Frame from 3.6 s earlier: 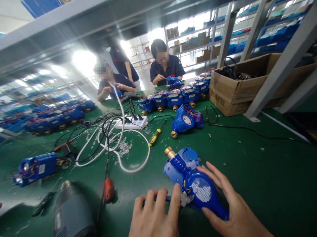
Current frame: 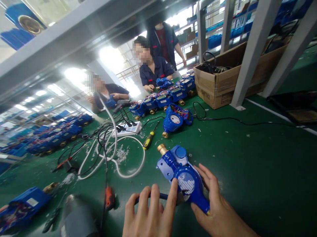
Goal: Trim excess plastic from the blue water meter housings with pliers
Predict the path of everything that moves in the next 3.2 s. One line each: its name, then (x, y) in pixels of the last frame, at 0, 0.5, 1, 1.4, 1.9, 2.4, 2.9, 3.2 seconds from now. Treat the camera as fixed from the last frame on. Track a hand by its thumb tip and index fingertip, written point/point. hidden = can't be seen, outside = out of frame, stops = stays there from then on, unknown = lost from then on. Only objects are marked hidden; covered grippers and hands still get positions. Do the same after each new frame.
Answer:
blue-handled cutting pliers: hidden hidden (173, 199) (174, 198) (168, 194) (169, 196) stops
right hand: (197, 199)/(201, 167) (196, 200)/(202, 168) (198, 202)/(203, 167) (199, 206)/(202, 167) (198, 204)/(203, 167) stops

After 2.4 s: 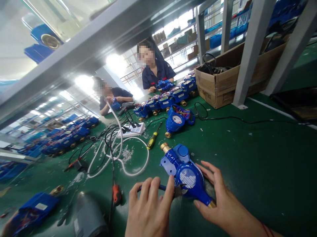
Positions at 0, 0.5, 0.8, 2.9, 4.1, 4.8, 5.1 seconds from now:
blue-handled cutting pliers: (171, 190) (172, 190) (173, 191) (171, 201) (174, 192) (170, 189) (171, 186)
left hand: (165, 196)/(173, 178) (161, 194)/(174, 174) (158, 196)/(173, 176) (161, 208)/(166, 192) (161, 202)/(172, 182) (160, 193)/(171, 177) (161, 187)/(173, 173)

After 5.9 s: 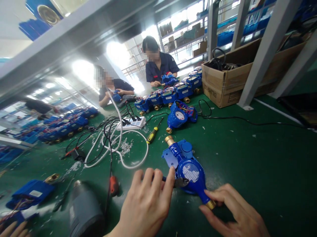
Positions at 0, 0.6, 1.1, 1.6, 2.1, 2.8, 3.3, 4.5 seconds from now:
blue water meter with brass ends: (188, 168) (186, 169) (196, 156) (214, 151) (203, 154) stops
blue-handled cutting pliers: (172, 182) (153, 163) (156, 168) (170, 160) (161, 162) stops
left hand: (162, 186)/(175, 169) (156, 166)/(158, 156) (154, 169)/(158, 165) (167, 165)/(169, 157) (175, 164)/(172, 147) (176, 153)/(174, 150) (174, 144)/(174, 145) unknown
right hand: (208, 204)/(207, 198) (201, 202)/(204, 182) (215, 158)/(214, 146) (236, 167)/(231, 155) (237, 167)/(228, 157) (234, 171)/(219, 162) (232, 172)/(222, 160) (217, 173)/(213, 162)

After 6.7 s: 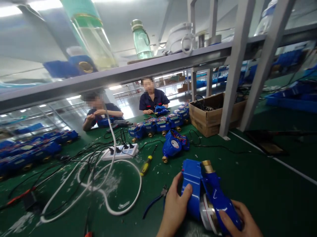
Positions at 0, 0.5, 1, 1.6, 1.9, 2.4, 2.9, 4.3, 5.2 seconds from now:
blue water meter with brass ends: (206, 196) (216, 208) (215, 208) (214, 207) (210, 203) (204, 190) (204, 187) (202, 183) (202, 184)
blue-handled cutting pliers: (158, 197) (158, 197) (158, 197) (164, 205) (165, 205) (163, 207) (186, 211) (187, 204) (188, 209)
left hand: (188, 183)/(183, 173) (199, 189)/(192, 174) (192, 175)/(192, 167) (161, 215)/(157, 197) (169, 220)/(162, 198) (158, 223)/(161, 201) (177, 215)/(184, 201) (178, 207)/(183, 198) (181, 215)/(186, 204)

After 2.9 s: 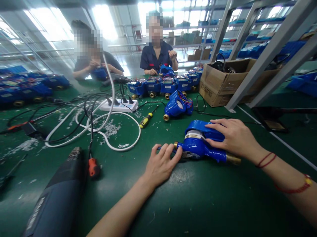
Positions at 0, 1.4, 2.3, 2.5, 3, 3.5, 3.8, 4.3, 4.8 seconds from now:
blue water meter with brass ends: (202, 142) (201, 139) (201, 139) (201, 135) (201, 135) (201, 135) (201, 134) (201, 134) (199, 129)
blue-handled cutting pliers: (180, 156) (182, 152) (182, 155) (191, 174) (178, 146) (180, 145) (181, 144) (181, 144) (180, 158)
left hand: (172, 157)/(181, 149) (174, 152)/(181, 146) (176, 158)/(182, 151) (181, 169)/(189, 163) (171, 147)/(178, 141) (174, 143)/(179, 140) (174, 142)/(179, 140) (174, 143)/(179, 141) (173, 152)/(180, 152)
right hand: (207, 138)/(207, 126) (206, 135)/(208, 126) (205, 135)/(208, 125) (206, 131)/(209, 124) (206, 132)/(208, 124) (206, 132)/(209, 124) (206, 132)/(208, 124) (205, 131)/(208, 123) (204, 126)/(209, 121)

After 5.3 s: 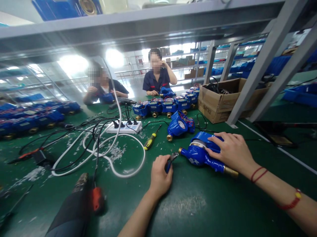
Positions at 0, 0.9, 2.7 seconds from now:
blue water meter with brass ends: (204, 152) (208, 148) (253, 175)
blue-handled cutting pliers: (169, 163) (159, 156) (160, 156)
left hand: (171, 165)/(173, 159) (163, 163)/(165, 155) (163, 160)/(165, 153)
right hand: (208, 148)/(211, 139) (196, 157)/(183, 151) (251, 169)/(241, 159)

